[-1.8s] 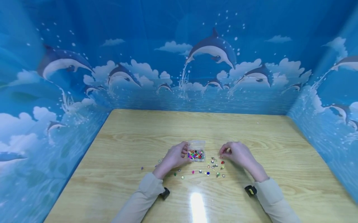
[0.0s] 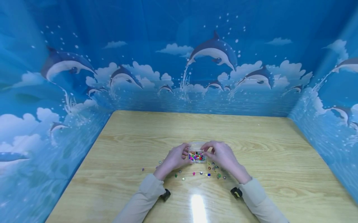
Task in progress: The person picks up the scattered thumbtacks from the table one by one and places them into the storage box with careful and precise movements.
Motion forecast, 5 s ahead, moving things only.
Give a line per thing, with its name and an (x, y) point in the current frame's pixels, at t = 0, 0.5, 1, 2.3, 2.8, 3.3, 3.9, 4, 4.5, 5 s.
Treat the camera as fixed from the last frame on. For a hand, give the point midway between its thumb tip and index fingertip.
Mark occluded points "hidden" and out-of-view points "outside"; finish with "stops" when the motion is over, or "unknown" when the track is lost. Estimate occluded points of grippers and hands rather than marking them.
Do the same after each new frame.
red thumbtack: (223, 164) (223, 164) (223, 163) (201, 154) hidden hidden hidden hidden hidden hidden
pale gold thumbtack: hidden hidden hidden hidden hidden (219, 160) (219, 158) (218, 156) (207, 152) hidden
right hand: (203, 152) (218, 154) (223, 165) (202, 156) (203, 153) (218, 154) (219, 158) (219, 157) (208, 153) (203, 152)

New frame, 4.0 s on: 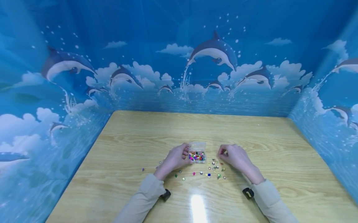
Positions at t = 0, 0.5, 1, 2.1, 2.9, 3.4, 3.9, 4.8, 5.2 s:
pale gold thumbtack: (218, 156) (207, 152) hidden hidden hidden hidden hidden hidden hidden
copper-tinted thumbtack: (222, 164) (222, 164) hidden (221, 163) (205, 154) hidden hidden hidden hidden
silver thumbtack: (223, 170) (223, 170) (223, 170) (223, 170) (223, 170) (223, 170) (223, 170) (222, 165) (220, 162)
right hand: (219, 157) (208, 153) (204, 152) (220, 163) (206, 155) (203, 152) (218, 158) (222, 165) (221, 162)

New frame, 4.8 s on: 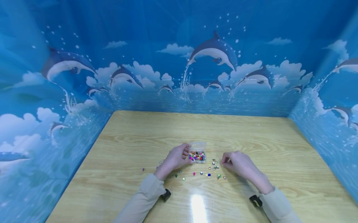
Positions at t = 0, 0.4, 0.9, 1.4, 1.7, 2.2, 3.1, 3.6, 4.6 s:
silver thumbtack: (222, 165) (220, 162) (221, 166) (212, 153) (201, 150) hidden hidden hidden hidden
silver thumbtack: (217, 167) (217, 167) (217, 167) (217, 167) (217, 167) (217, 167) (218, 167) (217, 166) (199, 151)
right hand: (223, 165) (221, 162) (222, 165) (213, 154) (202, 150) (205, 149) (218, 167) (217, 166) (199, 152)

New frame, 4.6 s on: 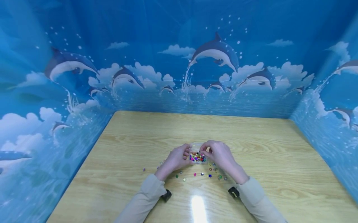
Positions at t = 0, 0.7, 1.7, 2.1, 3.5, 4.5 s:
silver thumbtack: (225, 178) (225, 178) (225, 178) (222, 167) hidden hidden
right hand: (200, 153) (211, 152) (225, 180) (223, 168) (212, 161) (219, 177)

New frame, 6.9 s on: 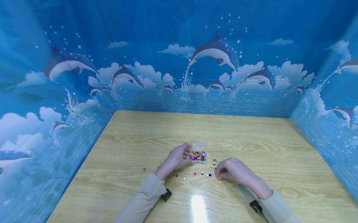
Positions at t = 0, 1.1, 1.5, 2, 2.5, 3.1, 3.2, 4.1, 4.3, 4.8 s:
greenish metallic thumbtack: (218, 177) (223, 177) (223, 177) (222, 178) (209, 157) (202, 152) hidden hidden hidden hidden
gold thumbtack: (218, 162) (218, 162) (218, 162) (218, 162) hidden hidden hidden (217, 161) (216, 160) (206, 151)
right hand: (216, 177) (208, 157) (220, 176) (221, 178) (209, 158) (203, 153) (204, 152) (217, 162) (217, 160) (206, 152)

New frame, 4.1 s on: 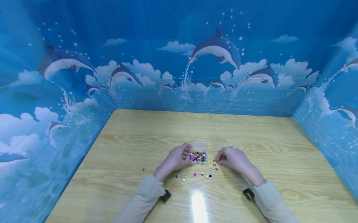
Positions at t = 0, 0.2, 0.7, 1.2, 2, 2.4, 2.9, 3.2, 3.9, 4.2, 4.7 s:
gold thumbtack: (217, 162) (217, 161) (206, 151) hidden hidden hidden hidden hidden hidden hidden hidden
silver thumbtack: (214, 160) (214, 160) hidden hidden (215, 160) (210, 153) hidden hidden hidden hidden hidden
right hand: (217, 163) (217, 161) (207, 153) (206, 152) (215, 160) (210, 155) (205, 152) (212, 158) (213, 158) (205, 153) (210, 157)

